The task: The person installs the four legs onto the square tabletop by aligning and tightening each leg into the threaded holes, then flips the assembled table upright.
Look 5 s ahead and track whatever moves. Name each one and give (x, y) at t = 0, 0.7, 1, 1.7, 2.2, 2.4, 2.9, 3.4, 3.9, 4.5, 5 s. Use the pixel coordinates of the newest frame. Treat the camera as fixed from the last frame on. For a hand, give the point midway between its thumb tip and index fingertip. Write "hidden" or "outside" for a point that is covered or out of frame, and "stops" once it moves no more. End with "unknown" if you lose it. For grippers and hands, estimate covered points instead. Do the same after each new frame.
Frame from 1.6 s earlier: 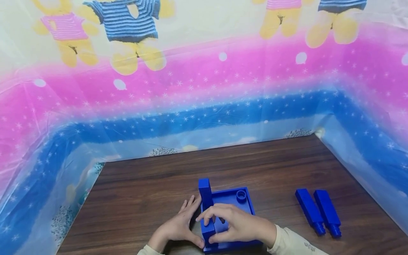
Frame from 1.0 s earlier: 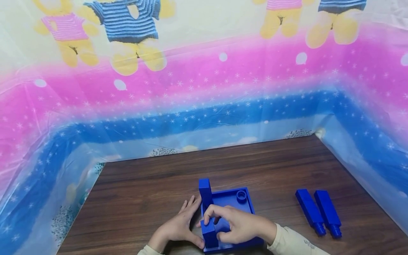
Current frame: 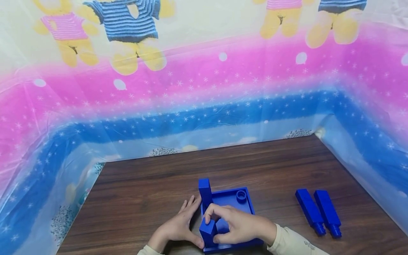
blue square table leg: (310, 210) (310, 210) (310, 210) (310, 210) (310, 210) (310, 210) (310, 210) (310, 210) (310, 210) (309, 212) (305, 217)
right hand: (206, 225) (205, 226) (204, 227) (202, 220) (200, 227) (201, 227) (200, 227) (228, 201) (279, 186) (289, 194) (287, 196)

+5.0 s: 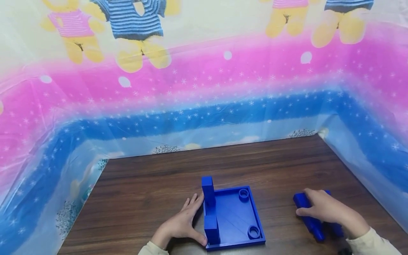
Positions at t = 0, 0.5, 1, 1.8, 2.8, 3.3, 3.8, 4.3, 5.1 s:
blue square table leg: (309, 215) (301, 211) (286, 194) (256, 176) (243, 182) stops
right hand: (290, 195) (285, 192) (271, 177) (245, 169) (232, 174) (233, 176) (232, 177) stops

